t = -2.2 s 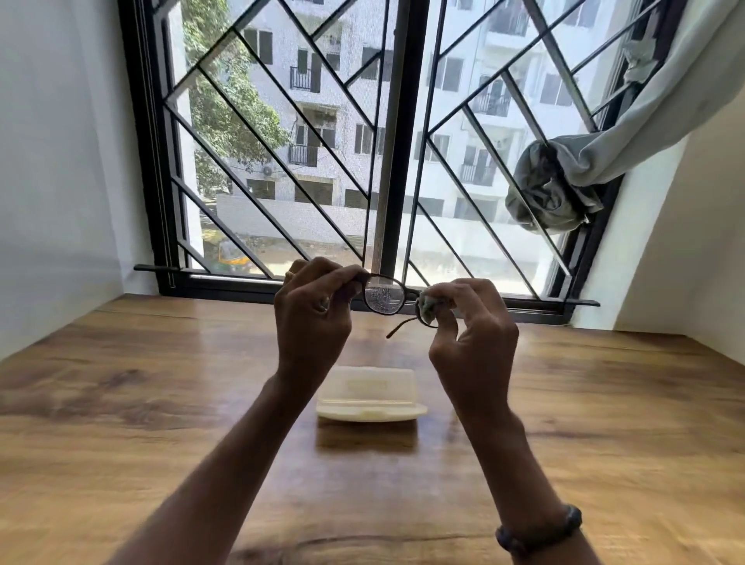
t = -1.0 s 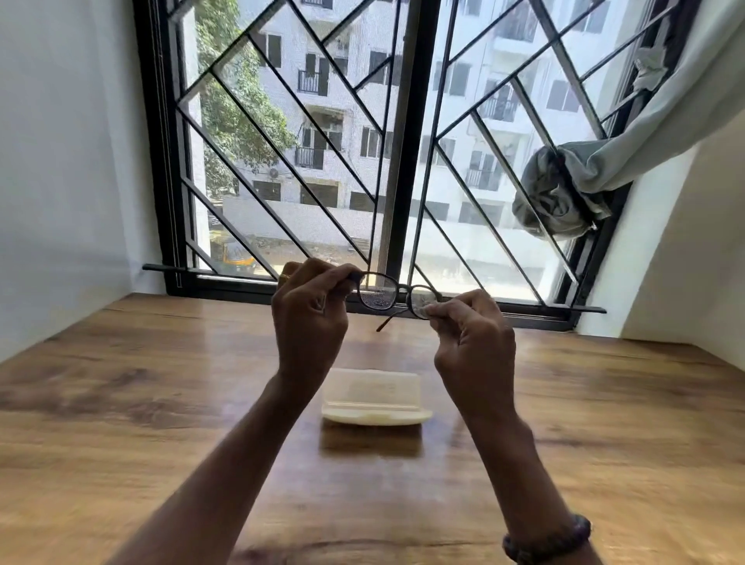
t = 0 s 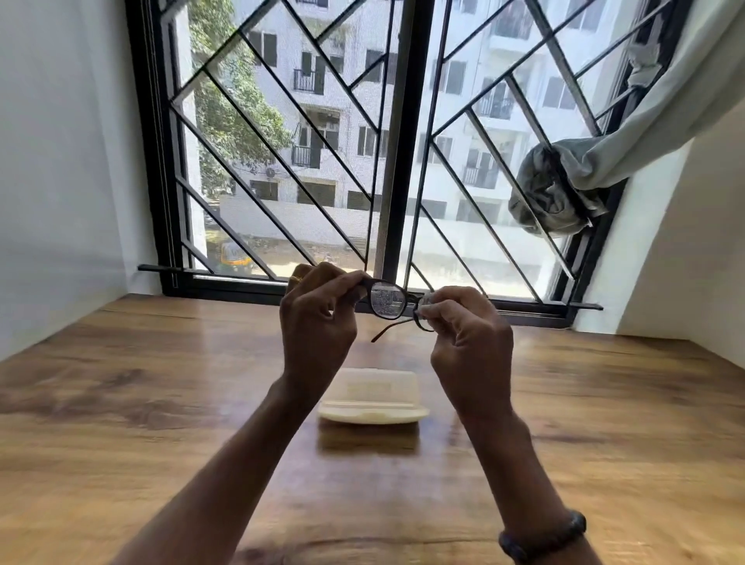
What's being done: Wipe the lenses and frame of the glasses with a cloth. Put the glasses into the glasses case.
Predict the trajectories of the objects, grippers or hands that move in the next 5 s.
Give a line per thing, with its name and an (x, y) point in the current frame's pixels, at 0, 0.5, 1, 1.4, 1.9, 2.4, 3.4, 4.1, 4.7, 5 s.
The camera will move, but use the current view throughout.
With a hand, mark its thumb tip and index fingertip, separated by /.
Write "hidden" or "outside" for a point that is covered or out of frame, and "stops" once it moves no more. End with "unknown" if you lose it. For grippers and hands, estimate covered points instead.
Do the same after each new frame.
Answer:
black-framed glasses: (411, 304) (381, 297) (393, 309) (386, 302) (373, 283) (377, 275) (401, 276) (426, 290) (391, 364) (372, 386)
light green cleaning cloth: (427, 304) (390, 308) (404, 304) (394, 312) (508, 396) (493, 459) stops
left hand: (355, 281)/(364, 276) (355, 288)/(363, 280) (371, 292)/(378, 283) (363, 290)/(371, 283) (333, 271)/(334, 264) (335, 271)/(336, 263) (349, 275)/(353, 253) (368, 291)/(371, 273) (336, 370)/(344, 356) (324, 394)/(335, 381)
right hand: (440, 317)/(424, 311) (412, 315)/(401, 317) (436, 310)/(422, 311) (419, 322)/(401, 323) (520, 408)/(509, 396) (492, 341)/(489, 309) (437, 312)/(433, 309) (449, 316)/(447, 309) (433, 364)/(426, 369) (426, 391)/(419, 396)

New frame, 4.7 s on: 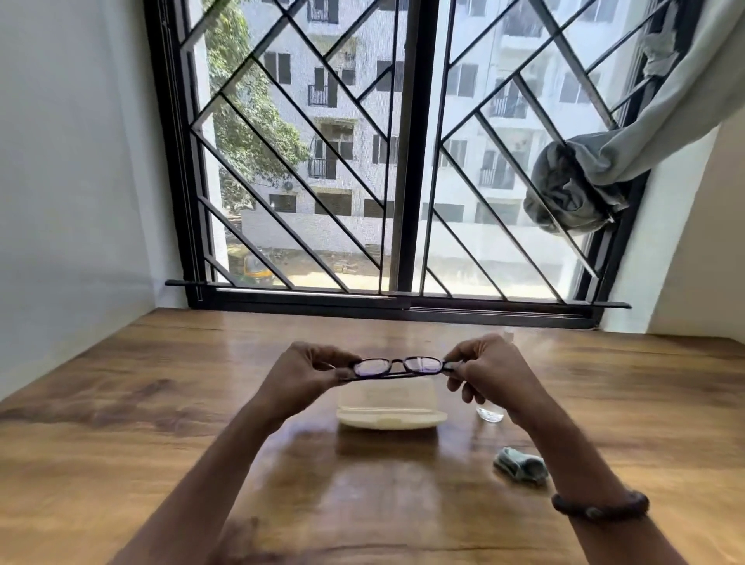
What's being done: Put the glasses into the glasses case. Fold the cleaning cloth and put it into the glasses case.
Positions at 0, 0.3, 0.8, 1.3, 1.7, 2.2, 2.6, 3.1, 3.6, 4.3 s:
black-framed glasses: (398, 367) (387, 390) (384, 413) (385, 418) (383, 418) (381, 412) (382, 407) (392, 424) stops
light green cleaning cloth: (520, 465) (520, 465) (520, 465) (520, 465) (520, 465) (520, 465) (520, 465) (520, 465) (506, 454) (417, 379)
left hand: (352, 376)/(360, 362) (342, 401)/(352, 388) (344, 405)/(355, 400) (352, 443)/(358, 407) (353, 440)/(361, 397) (356, 427)/(357, 396) (355, 419)/(356, 395) (352, 394)/(349, 376) (412, 394)/(410, 384) (404, 378)/(407, 376)
right hand: (449, 369)/(443, 374) (443, 396)/(436, 401) (451, 416)/(443, 419) (451, 415)/(436, 416) (442, 414)/(429, 413) (441, 406)/(433, 406) (450, 398)/(437, 399) (452, 374)/(448, 379) (495, 455)/(498, 454) (400, 381)/(426, 383)

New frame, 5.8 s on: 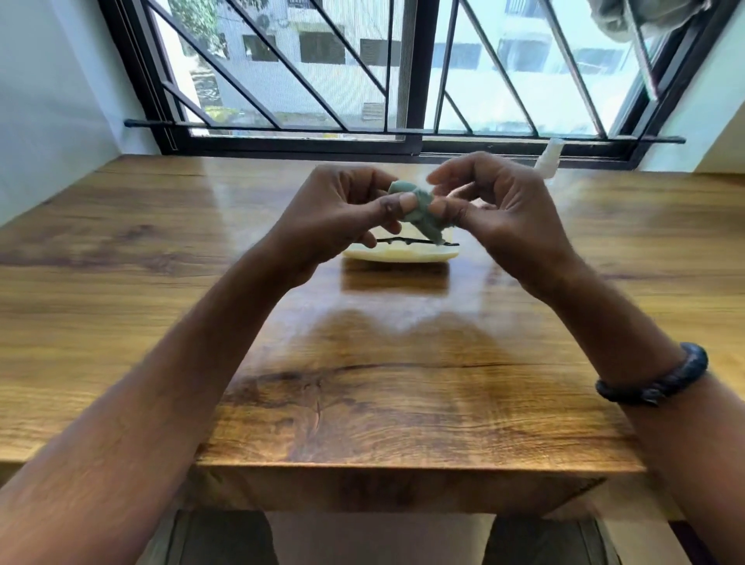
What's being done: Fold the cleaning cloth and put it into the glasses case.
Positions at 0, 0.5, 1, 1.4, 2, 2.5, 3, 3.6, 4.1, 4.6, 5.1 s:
light green cleaning cloth: (418, 210) (417, 212) (439, 207) (407, 200) (420, 210) (413, 225) (430, 214) (428, 195) (425, 195) (408, 308) (390, 308)
left hand: (405, 204)/(407, 202) (385, 215)/(404, 202) (416, 211)/(411, 223) (394, 176)/(387, 189) (399, 187)/(408, 198) (390, 160)/(391, 191) (379, 204)/(379, 204) (360, 158)/(368, 158) (360, 145)/(370, 157) (345, 247)/(347, 254) (337, 264)/(340, 260)
right hand: (432, 204)/(434, 187) (444, 191)/(441, 195) (456, 173)/(448, 178) (463, 166)/(457, 177) (472, 159)/(467, 162) (468, 165)/(464, 170) (508, 148)/(505, 153) (510, 148)/(508, 154) (507, 152)/(505, 158) (489, 239)/(480, 250) (457, 269)/(453, 270)

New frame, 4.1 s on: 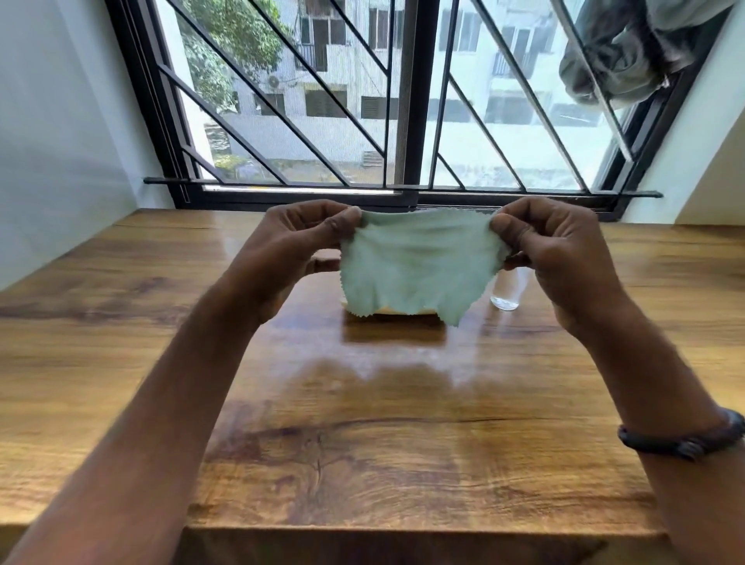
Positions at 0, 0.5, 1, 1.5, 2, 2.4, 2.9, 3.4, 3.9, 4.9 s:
light green cleaning cloth: (419, 263) (406, 370) (390, 362) (388, 373) (389, 382) (390, 385) (395, 386) (395, 388) (393, 384) (375, 379)
left hand: (361, 216)/(369, 225) (346, 308)/(348, 311) (338, 318)/(341, 314) (320, 355)/(325, 349) (318, 380)/(331, 377) (301, 371)/(319, 382) (307, 384)/(334, 389) (307, 372)/(318, 387) (329, 392)/(346, 351) (328, 345)/(327, 340)
right hand: (493, 219)/(491, 226) (479, 302)/(472, 309) (452, 322)/(448, 323) (449, 357)/(446, 349) (466, 384)/(454, 381) (473, 379)/(456, 392) (483, 371)/(462, 382) (472, 369)/(458, 372) (458, 398)/(444, 365) (393, 363)/(386, 361)

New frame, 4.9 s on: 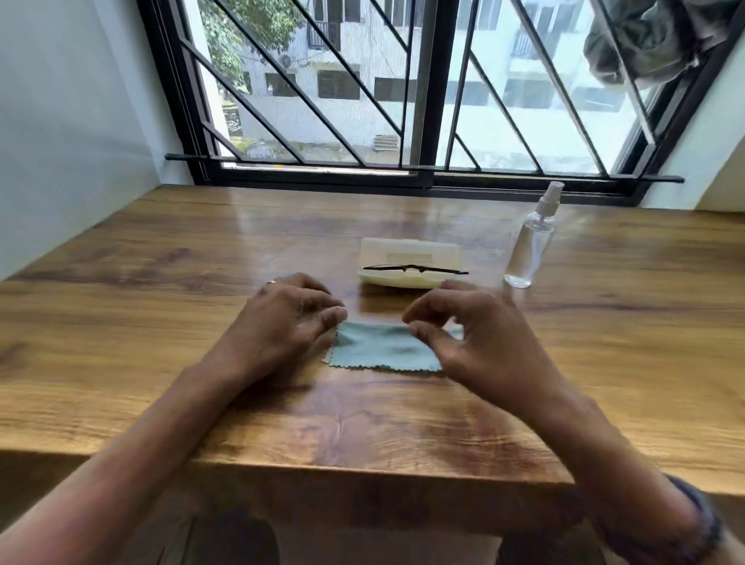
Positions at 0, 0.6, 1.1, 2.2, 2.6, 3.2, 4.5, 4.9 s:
light green cleaning cloth: (390, 347) (438, 350) stops
left hand: (347, 312)/(345, 309) (341, 318)/(340, 320) (342, 317)/(336, 323) (467, 320)/(444, 322) (450, 297)/(435, 310) (427, 359)/(424, 314) (424, 323)/(421, 299) (413, 329)/(409, 327)
right hand: (409, 329)/(403, 327) (325, 357)/(325, 334) (327, 358)/(327, 334) (474, 341)/(474, 351) (503, 349)/(494, 336) (464, 366)/(457, 322) (464, 317)/(457, 312) (460, 335)/(459, 334)

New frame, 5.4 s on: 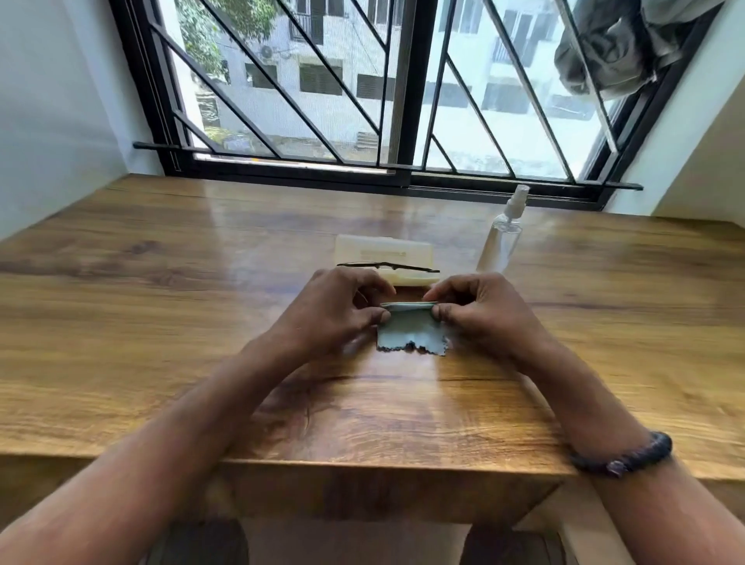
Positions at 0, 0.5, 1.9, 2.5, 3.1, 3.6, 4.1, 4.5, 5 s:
light green cleaning cloth: (410, 328) (411, 338) (412, 316) (406, 213) (387, 239) (386, 260) (387, 272) stops
left hand: (386, 317)/(392, 298) (381, 331)/(393, 322) (388, 317)/(387, 309) (383, 208)/(375, 180) (370, 231)/(365, 221) (369, 245)/(363, 229) (373, 267)/(372, 259) (375, 275)/(377, 266) (361, 277)/(339, 195)
right hand: (437, 311)/(426, 303) (437, 335)/(431, 326) (434, 329)/(432, 315) (431, 214)/(439, 198) (408, 229)/(415, 221) (406, 252)/(412, 243) (403, 264)/(417, 260) stops

